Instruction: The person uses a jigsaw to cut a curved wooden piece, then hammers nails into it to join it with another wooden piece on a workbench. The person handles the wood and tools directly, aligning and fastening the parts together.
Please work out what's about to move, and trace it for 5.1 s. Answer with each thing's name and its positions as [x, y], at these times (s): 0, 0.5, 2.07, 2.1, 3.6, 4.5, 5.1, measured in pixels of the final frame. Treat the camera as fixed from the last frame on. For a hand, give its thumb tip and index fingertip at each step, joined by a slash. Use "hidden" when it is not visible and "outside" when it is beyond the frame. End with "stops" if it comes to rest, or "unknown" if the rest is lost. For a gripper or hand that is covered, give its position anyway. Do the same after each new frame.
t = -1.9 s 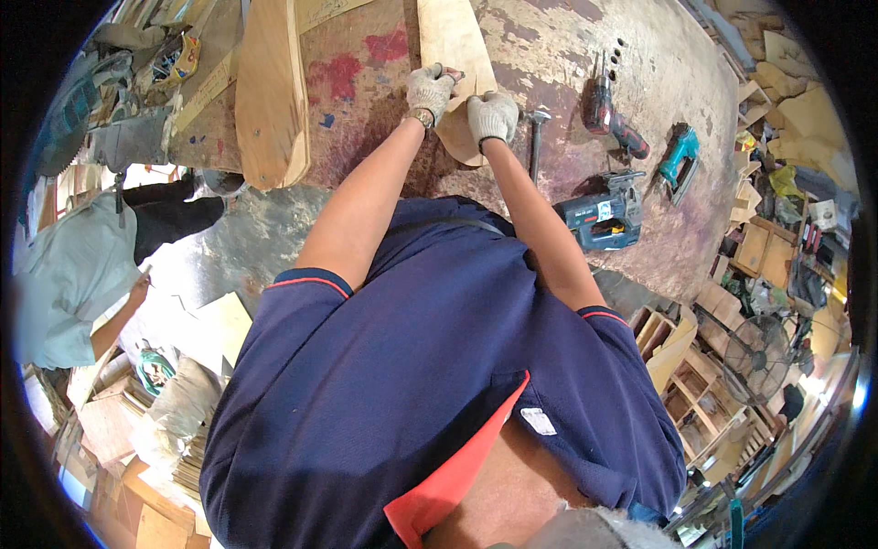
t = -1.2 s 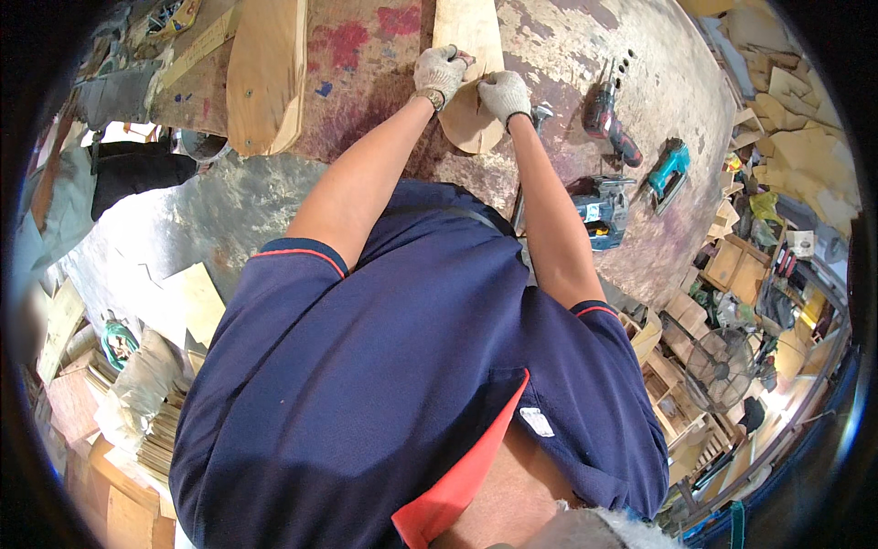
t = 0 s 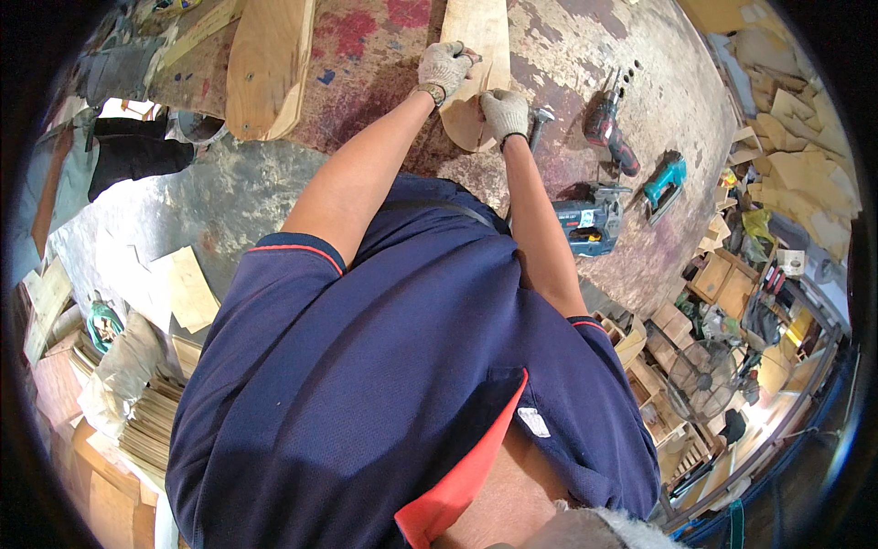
metal claw hammer: [536, 132] [536, 132] [536, 132] [536, 132] [434, 135] [497, 171] [523, 149]
left hand: [477, 56]/[474, 61] [474, 57]/[472, 60] [459, 66]/[457, 67] [458, 68]/[456, 69] [499, 57]/[508, 45] [499, 60]/[511, 42] [496, 47]/[501, 33]
right hand: [482, 96]/[482, 104] [476, 94]/[483, 96] [498, 118]/[499, 111] [498, 119]/[499, 113] [474, 115]/[477, 112] [523, 152]/[522, 154] [483, 119]/[487, 119]

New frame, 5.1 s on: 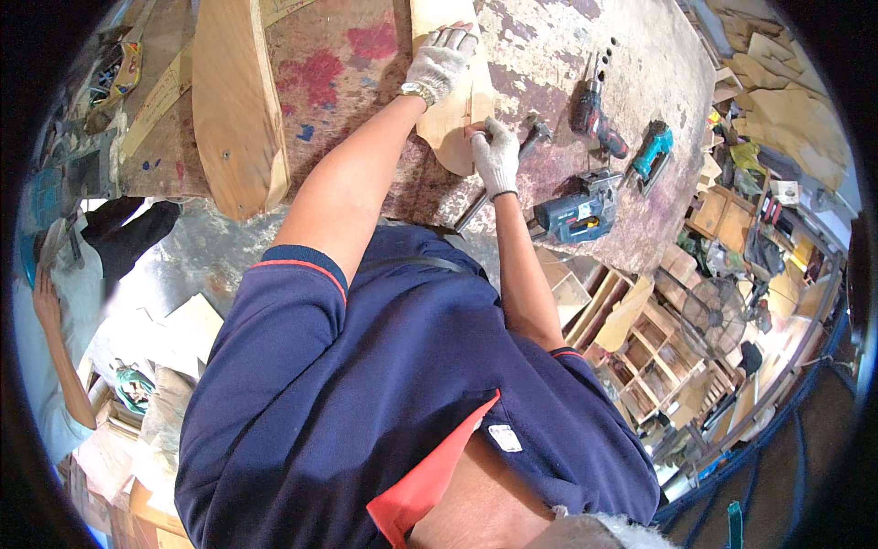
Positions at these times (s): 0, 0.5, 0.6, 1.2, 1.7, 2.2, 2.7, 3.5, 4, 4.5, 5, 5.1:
small wood splinter: hidden hidden hidden [468, 103] [491, 102] [519, 79] stops
left hand: [469, 54]/[471, 38] [458, 52]/[453, 40] [457, 52]/[453, 39] [457, 53]/[454, 40] [456, 53]/[453, 41] [454, 47]/[450, 39] [438, 103]/[431, 101] [435, 94]/[435, 92] [448, 104]/[444, 100] stops
right hand: [470, 133]/[474, 132] [477, 106]/[477, 107] [466, 107]/[470, 107] [470, 82]/[467, 94] [489, 101]/[493, 110] [458, 133]/[466, 127] [503, 140]/[498, 138] [459, 105]/[464, 99] [507, 142]/[506, 141] [506, 158]/[500, 162] stops

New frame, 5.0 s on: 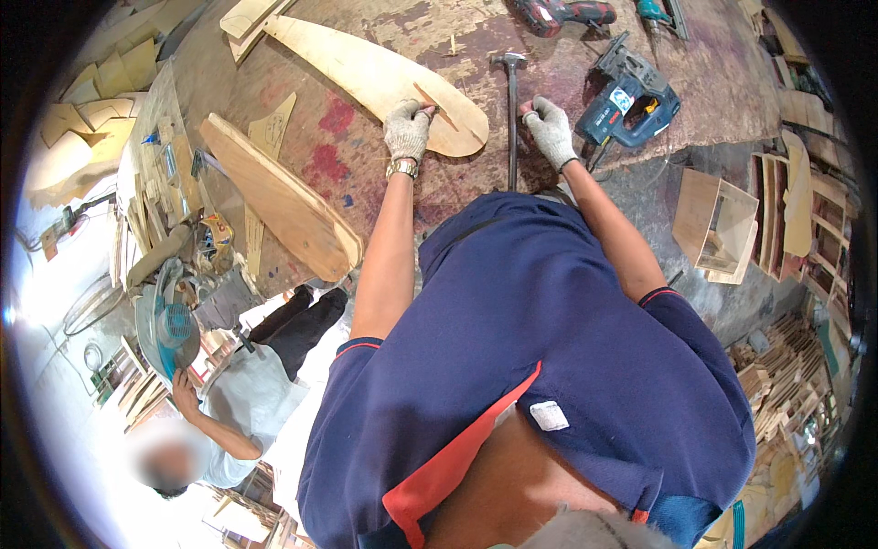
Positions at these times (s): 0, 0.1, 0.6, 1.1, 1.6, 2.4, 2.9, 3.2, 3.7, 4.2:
metal claw hammer: [513, 113] [513, 113] [513, 113] [513, 113] [515, 91] [529, 104] [530, 92] [474, 118] [463, 113] [458, 107]
left hand: [429, 108]/[428, 108] [429, 108]/[428, 108] [428, 109]/[427, 110] [427, 109]/[427, 108] [388, 97]/[372, 90] [371, 82]/[346, 73] [387, 79]/[358, 71] [401, 69]/[371, 58] unknown
right hand: [524, 109]/[525, 115] [524, 109]/[525, 115] [522, 112]/[524, 119] [515, 111]/[524, 112] [507, 106]/[521, 106] [517, 131]/[521, 125] [529, 115]/[537, 119] [499, 137]/[512, 136] [492, 125]/[506, 120] [482, 115]/[498, 117]

